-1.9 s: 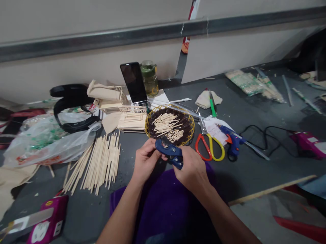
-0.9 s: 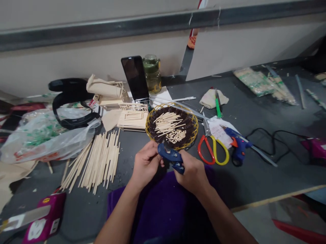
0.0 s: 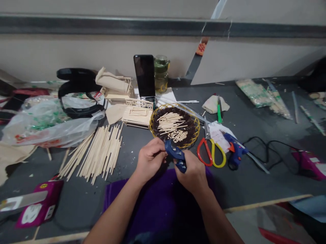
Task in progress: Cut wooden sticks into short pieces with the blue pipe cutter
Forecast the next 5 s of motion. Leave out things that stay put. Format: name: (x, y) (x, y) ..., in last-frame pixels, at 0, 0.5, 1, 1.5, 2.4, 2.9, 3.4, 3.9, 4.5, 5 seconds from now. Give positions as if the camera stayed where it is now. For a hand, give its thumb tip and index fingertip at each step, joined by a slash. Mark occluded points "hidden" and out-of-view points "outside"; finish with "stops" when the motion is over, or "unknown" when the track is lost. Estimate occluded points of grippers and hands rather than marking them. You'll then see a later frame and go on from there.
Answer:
blue pipe cutter: (177, 154) (175, 152) (175, 150) (176, 150) (182, 145) (178, 150) (172, 169) stops
short wooden stick: hidden hidden hidden hidden (165, 142) (164, 146) (155, 138) (169, 145) (170, 146) (163, 135)
left hand: (169, 150)/(171, 156) (168, 148)/(169, 152) (168, 148)/(169, 150) (168, 148)/(168, 152) (166, 143)/(166, 143) (168, 147)/(169, 147) (157, 139)/(157, 136) (168, 146)/(170, 144) (170, 147)/(171, 146) (160, 140)/(162, 135)
right hand: (178, 160)/(178, 161) (177, 161)/(177, 160) (177, 160)/(176, 158) (178, 159)/(178, 158) (182, 154)/(182, 147) (181, 156)/(183, 146) (168, 180)/(176, 161) (174, 148)/(171, 145) (173, 146)/(173, 148) (205, 161)/(208, 171)

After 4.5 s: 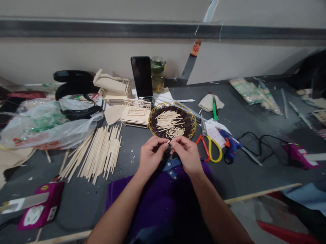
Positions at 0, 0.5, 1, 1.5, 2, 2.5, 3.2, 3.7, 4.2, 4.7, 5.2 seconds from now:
short wooden stick: (169, 142) (161, 133) (150, 132) (149, 133) (150, 132) (150, 132) (150, 133) (150, 132) (152, 133) stops
left hand: (169, 143)/(170, 142) (160, 138)/(161, 132) (154, 135)/(153, 128) (149, 134)/(152, 133) (150, 134)/(152, 133) stops
right hand: (172, 142)/(172, 145) (202, 155)/(205, 164) (268, 217)/(265, 219) (212, 141)/(205, 138) (179, 114)/(178, 118) (180, 116)/(180, 117) (181, 125)/(181, 128) (178, 128)/(176, 130) (178, 126)/(172, 128) (171, 127)/(173, 129) (170, 128)/(168, 129)

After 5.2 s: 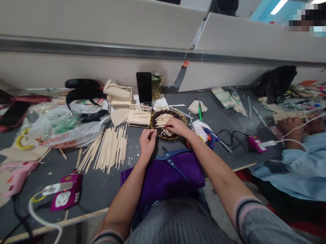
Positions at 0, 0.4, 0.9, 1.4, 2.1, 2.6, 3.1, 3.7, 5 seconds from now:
right hand: (167, 127)/(165, 128) (169, 121)/(168, 122) (163, 128)/(164, 129) (163, 128)/(164, 129) (165, 128)/(165, 129) (165, 130)/(165, 131) (167, 129)/(165, 130) (162, 126)/(162, 127) (164, 128)/(164, 129)

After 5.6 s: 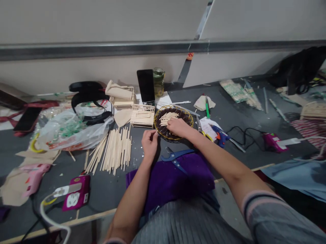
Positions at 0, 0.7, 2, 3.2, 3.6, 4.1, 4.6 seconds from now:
blue pipe cutter: (176, 159) (176, 159) (176, 159) (184, 141) (178, 140) (170, 135) (174, 137)
short wooden stick: (156, 131) (157, 132) (160, 132) (160, 127) (166, 125) (157, 127) (163, 129)
left hand: (157, 132)/(158, 132) (157, 132)/(159, 132) (160, 133)/(161, 133) (163, 128)/(162, 127) (167, 124)/(166, 126) (164, 126)/(165, 128) (167, 129)/(170, 133)
right hand: (170, 128)/(170, 129) (184, 129)/(182, 130) (179, 124)/(179, 127) (196, 158)/(184, 139) (181, 144)/(179, 132) (174, 138)/(172, 126) (177, 140)/(177, 126)

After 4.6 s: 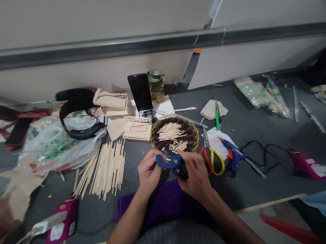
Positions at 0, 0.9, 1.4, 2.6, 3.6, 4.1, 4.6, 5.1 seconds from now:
blue pipe cutter: (174, 165) (179, 170) (179, 171) (177, 170) (193, 174) (194, 175) (206, 180) (208, 160)
short wooden stick: (159, 159) (165, 162) hidden hidden hidden hidden hidden hidden
short wooden stick: hidden hidden hidden hidden hidden (184, 134) (177, 148) (185, 164)
left hand: (164, 159)/(167, 164) (172, 166)/(176, 167) (174, 161)/(175, 168) (172, 156)/(173, 164) (181, 131)/(184, 133) (181, 129)/(181, 133) (178, 148)/(175, 145) (182, 164)/(177, 163)
right hand: (177, 169)/(177, 151) (184, 180)/(180, 164) (179, 178)/(178, 173) (178, 180)/(179, 176) (194, 196)/(180, 178) (195, 198)/(181, 178) (203, 198)/(191, 182) (194, 172)/(194, 165)

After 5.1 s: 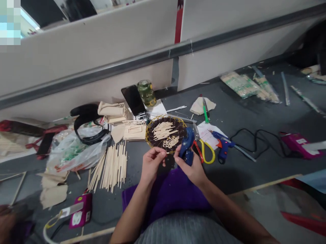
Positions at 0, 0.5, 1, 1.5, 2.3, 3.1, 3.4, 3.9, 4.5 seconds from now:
blue pipe cutter: (187, 146) (183, 147) (175, 164) (172, 168) (174, 169) (176, 167) (173, 173) (174, 168) (171, 170)
short wooden stick: (169, 152) (169, 159) (161, 157) (163, 161) (165, 160) (169, 162) hidden hidden hidden
left hand: (166, 152)/(165, 153) (169, 159)/(169, 160) (162, 157)/(163, 160) (164, 161)/(164, 164) (166, 161)/(167, 167) (169, 166)/(170, 152) (168, 172)/(171, 167) (171, 167)/(173, 163) (165, 167)/(169, 163)
right hand: (175, 157)/(177, 152) (171, 157)/(173, 152) (178, 172)/(174, 159) (178, 177)/(172, 162) (178, 176)/(174, 161) (176, 179)/(175, 177) (175, 184)/(176, 182) (175, 182)/(175, 181) (174, 183)/(171, 179)

